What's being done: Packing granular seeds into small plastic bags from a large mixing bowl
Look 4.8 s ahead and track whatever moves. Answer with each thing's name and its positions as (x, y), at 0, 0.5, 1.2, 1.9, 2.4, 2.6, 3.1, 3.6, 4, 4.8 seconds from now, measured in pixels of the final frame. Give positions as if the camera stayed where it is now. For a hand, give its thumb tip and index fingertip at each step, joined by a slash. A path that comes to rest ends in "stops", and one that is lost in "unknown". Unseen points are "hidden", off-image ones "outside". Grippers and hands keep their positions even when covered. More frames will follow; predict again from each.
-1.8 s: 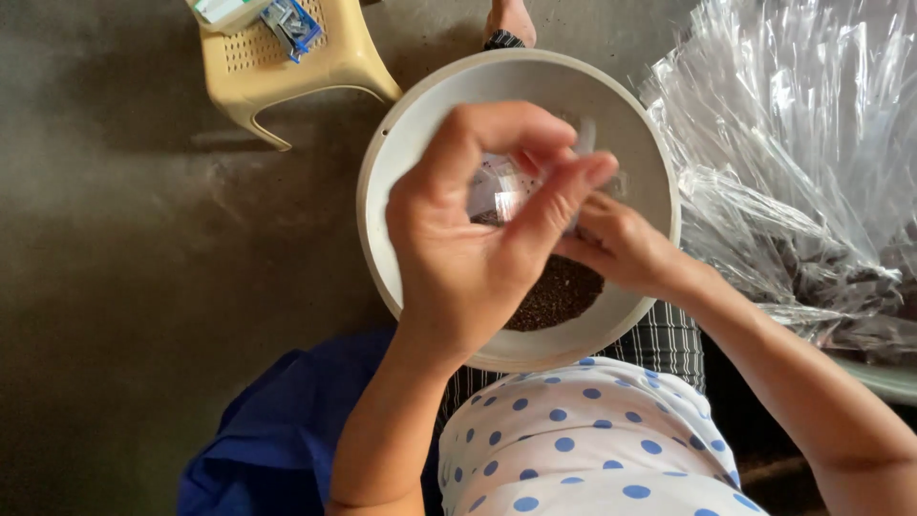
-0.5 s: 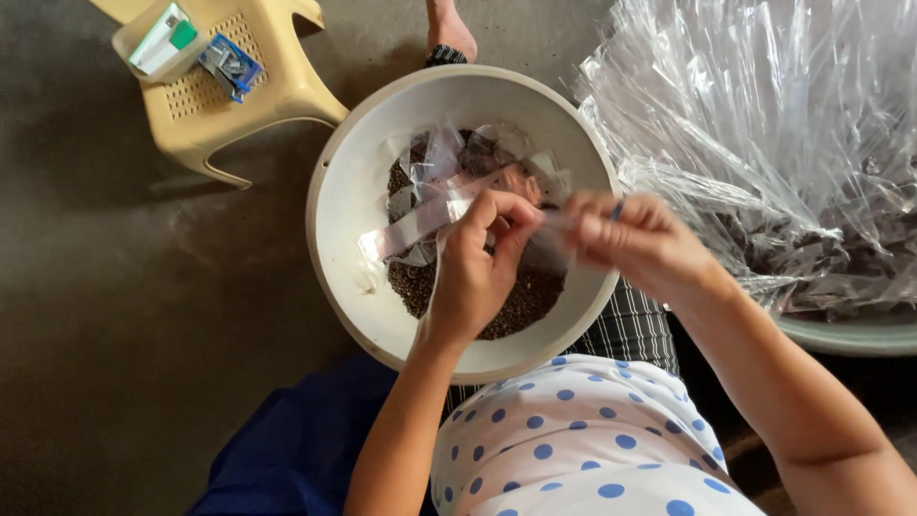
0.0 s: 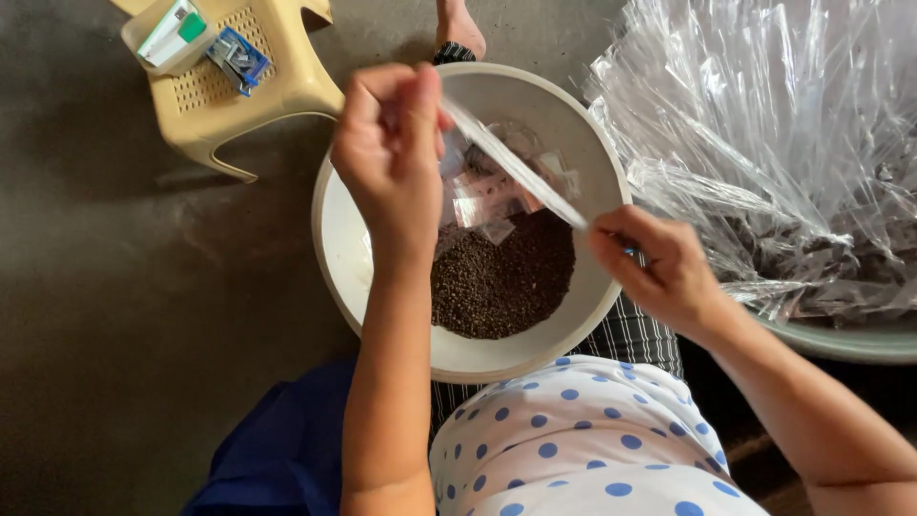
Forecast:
small blue spoon: (630, 252) (591, 231) (549, 209) (650, 146) (668, 194) (610, 233) (596, 205) (604, 235) (583, 209) (548, 163)
narrow clear plastic bag: hidden hidden (399, 268) (521, 255) (534, 171) (540, 241) (553, 219) (529, 177) (844, 115) hidden
left hand: (452, 88)/(452, 95) (546, 163)/(550, 169) (433, 295)/(338, 273) (568, 225)/(535, 180) (487, 162)/(495, 158) (524, 200)/(531, 175) (550, 207)/(546, 202) (498, 136)/(501, 142) (562, 137)/(568, 148) (482, 232)/(446, 214)
right hand: (600, 240)/(595, 242) (875, 175)/(855, 174) (546, 206)/(547, 212) (647, 139)/(625, 137) (635, 192)/(617, 211) (563, 245)/(552, 230) (557, 226)/(566, 220) (573, 231)/(569, 229) (848, 156)/(867, 148) (542, 200)/(525, 188)

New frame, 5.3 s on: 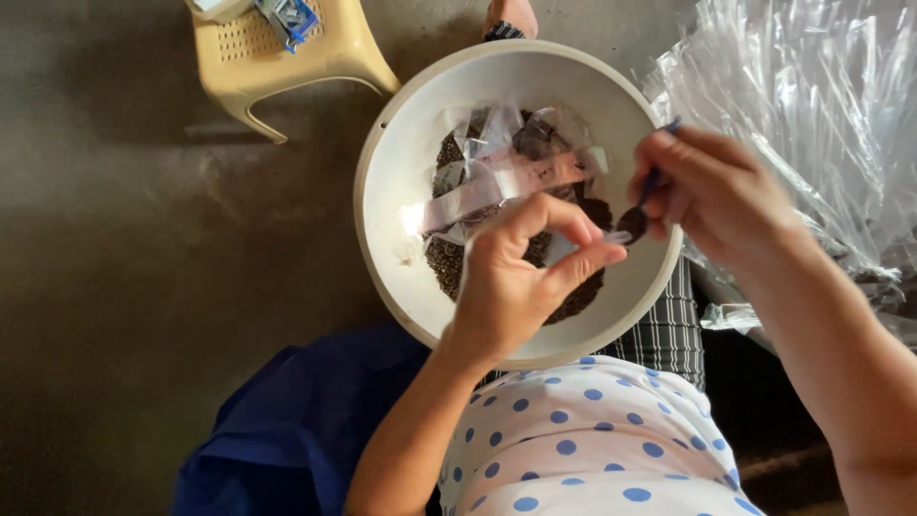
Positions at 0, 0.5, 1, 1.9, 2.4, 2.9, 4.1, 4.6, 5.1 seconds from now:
small blue spoon: (649, 183) hidden hidden (672, 214) (677, 266) hidden hidden (648, 189) (647, 176)
narrow clear plastic bag: (573, 247) (603, 190) (647, 164) (614, 234) (575, 168) hidden hidden hidden hidden
narrow clear plastic bag: hidden hidden hidden hidden hidden hidden (527, 215) (592, 257) (586, 206)
left hand: (617, 258)/(587, 244) (617, 188)/(579, 161) (605, 191)/(606, 204) (598, 240)/(598, 234) (512, 77)/(517, 81) (572, 140)/(570, 143) (606, 238)/(532, 205) (635, 270)/(608, 227) (667, 219)/(623, 119)
right hand: (657, 142)/(639, 159) (598, 219)/(589, 197) (815, 61)/(810, 86) (625, 230)/(626, 238) (648, 250)/(640, 249) outside/(907, 162) (589, 231)/(582, 225) (649, 178)/(645, 196) (589, 239)/(584, 225)

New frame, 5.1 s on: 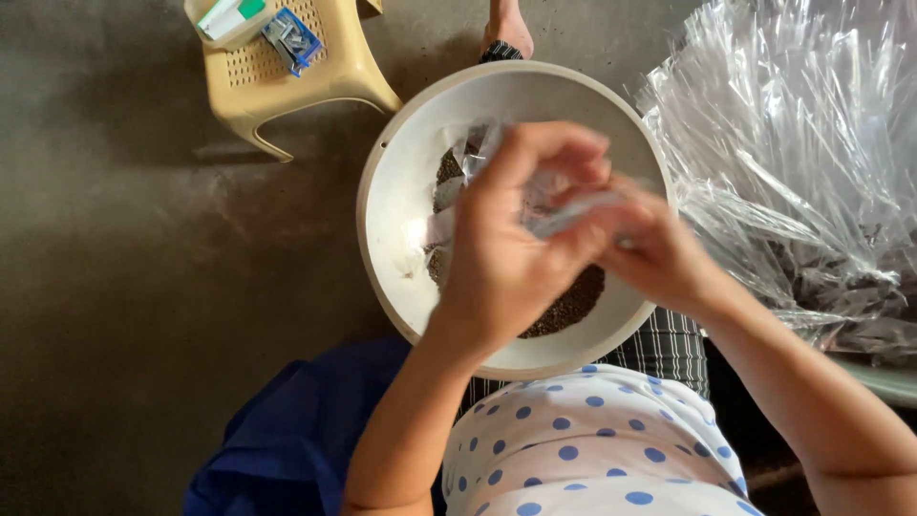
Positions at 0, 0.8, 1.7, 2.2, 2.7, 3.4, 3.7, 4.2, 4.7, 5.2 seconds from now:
small blue spoon: (631, 182) (631, 166) (623, 211) (788, 178) (722, 188) (638, 201) (605, 206) (607, 238) (609, 277) (622, 253)
narrow clear plastic bag: (570, 214) (593, 166) (585, 188) (648, 101) hidden hidden hidden hidden hidden hidden
narrow clear plastic bag: hidden hidden hidden hidden hidden (474, 239) (541, 255) (577, 206) (550, 226) (566, 210)
left hand: (643, 225)/(595, 130) (568, 198)/(603, 197) (585, 159)/(577, 178) (532, 44)/(542, 47) (565, 125)/(570, 128) (564, 234)/(498, 201) (573, 270)/(547, 257) (637, 220)/(594, 126) (540, 153)/(536, 127) (574, 192)/(573, 187)
right hand: (579, 245)/(573, 232) (601, 164)/(617, 170) (592, 204)/(580, 172) (749, 155)/(739, 145) (828, 148)/(822, 100) (611, 218)/(600, 209) (603, 173)/(595, 204) (601, 237)/(584, 201) (603, 270)/(569, 270) (548, 244)/(565, 219)

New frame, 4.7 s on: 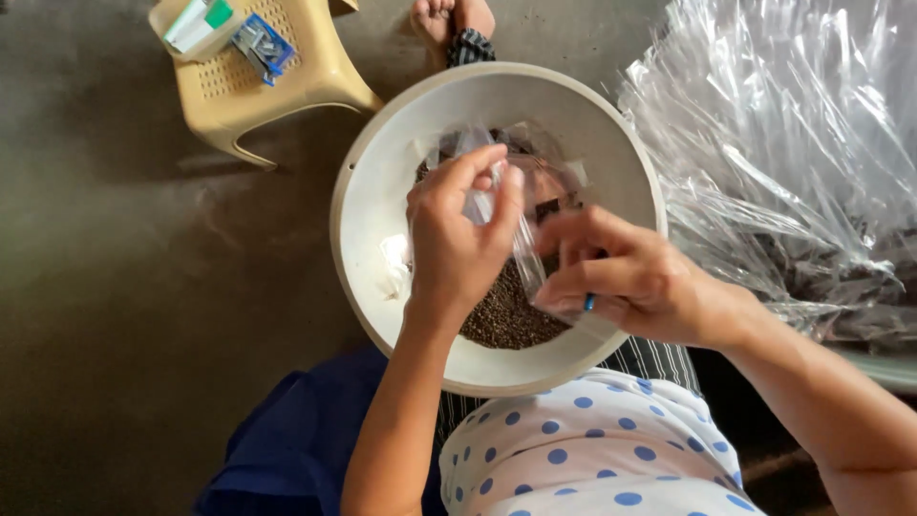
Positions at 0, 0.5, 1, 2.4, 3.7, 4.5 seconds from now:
small blue spoon: (589, 300) (602, 273) (613, 250) (602, 227) hidden (555, 330)
narrow clear plastic bag: (526, 251) (542, 233) (540, 190) hidden hidden hidden
left hand: (510, 179)/(505, 152) (547, 217)/(546, 213) (509, 149)/(518, 157) (547, 246)/(554, 233) (549, 251)/(482, 215) (489, 197)/(498, 177)
right hand: (584, 292)/(548, 295) (528, 265)/(544, 238) (569, 241)/(563, 235) (569, 262)/(550, 199) (545, 275)/(518, 237) (554, 320)/(517, 311)

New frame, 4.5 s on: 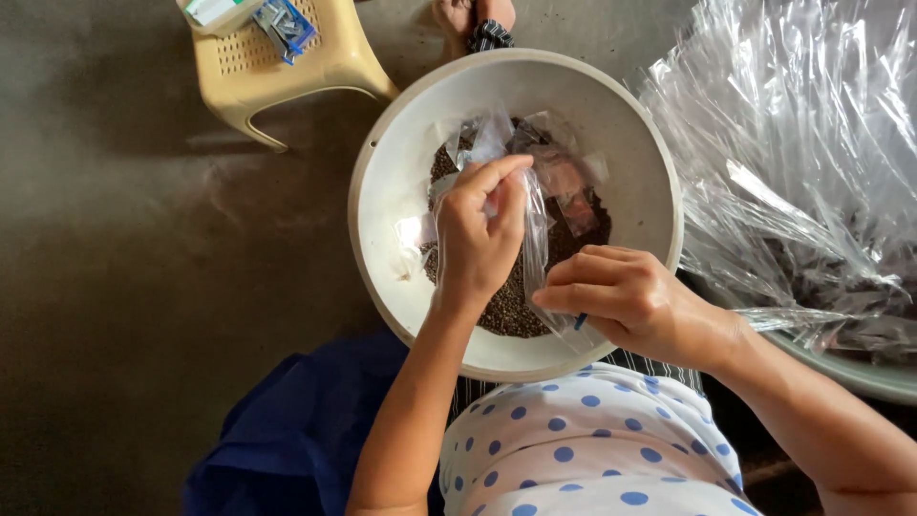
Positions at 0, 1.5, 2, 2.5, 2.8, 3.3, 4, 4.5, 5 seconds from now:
small blue spoon: (579, 320) hidden (706, 220) (677, 254) (688, 264) (528, 239) (649, 204) (639, 195) (632, 187)
narrow clear plastic bag: (536, 244) (810, 123) hidden hidden hidden hidden hidden hidden hidden
narrow clear plastic bag: hidden hidden (631, 213) (529, 192) (531, 223) (551, 238) (580, 265) (624, 209) (563, 267)
left hand: (520, 181)/(530, 162) (576, 151)/(587, 146) (635, 216)/(631, 193) (448, 157)/(435, 135) (454, 146)/(438, 125) (612, 264)/(584, 239) (619, 278)/(586, 222) (651, 258)/(629, 191) (540, 207)/(559, 182)
right hand: (577, 310)/(541, 299) (838, 185)/(843, 179) (660, 230)/(655, 198) (642, 248)/(640, 239) (658, 245)/(653, 215) (584, 224)/(565, 207) (672, 183)/(650, 197) (610, 214)/(608, 204) (585, 264)/(576, 275)

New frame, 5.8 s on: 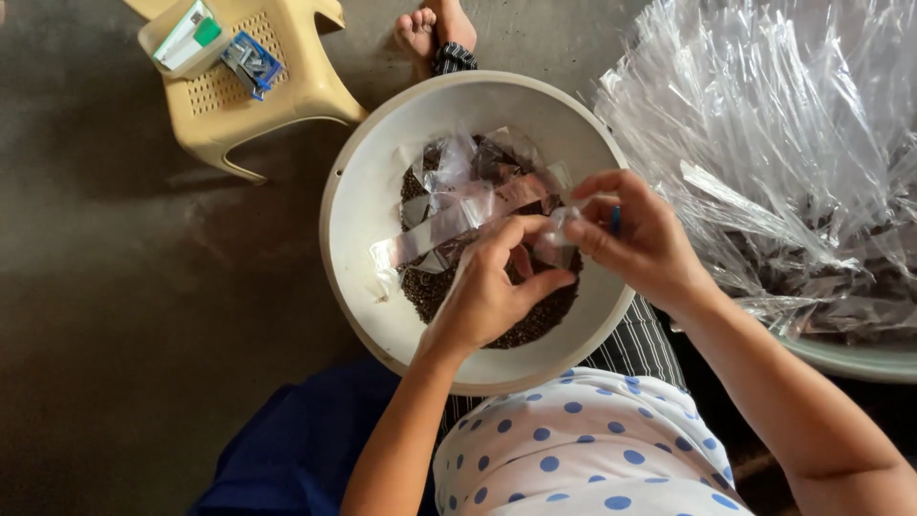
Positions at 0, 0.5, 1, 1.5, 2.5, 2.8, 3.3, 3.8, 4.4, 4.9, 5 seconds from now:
small blue spoon: (615, 219) (756, 206) (743, 194) hidden hidden (681, 199) (581, 193) (604, 219) hidden hidden hidden
narrow clear plastic bag: (556, 232) (637, 131) hidden hidden hidden hidden hidden hidden hidden hidden hidden
narrow clear plastic bag: hidden hidden hidden (470, 283) (563, 236) (554, 188) (536, 185) (545, 233) hidden hidden hidden
left hand: (567, 262)/(555, 241) (529, 101)/(533, 92) (531, 160)/(532, 143) (478, 300)/(403, 283) (590, 259)/(548, 170) (502, 195)/(506, 189) (527, 227)/(551, 228) (559, 242)/(548, 223) (507, 127)/(510, 112) (500, 143)/(505, 129) (496, 142)/(500, 129)
right hand: (567, 236)/(569, 213) (729, 194)/(732, 196) (754, 156)/(730, 172) (521, 259)/(515, 246) (549, 253)/(543, 230) (623, 207)/(624, 213) (549, 189)/(562, 195) (555, 228)/(564, 223) (802, 172)/(806, 164) (706, 164)/(745, 107) (713, 165)/(755, 112)

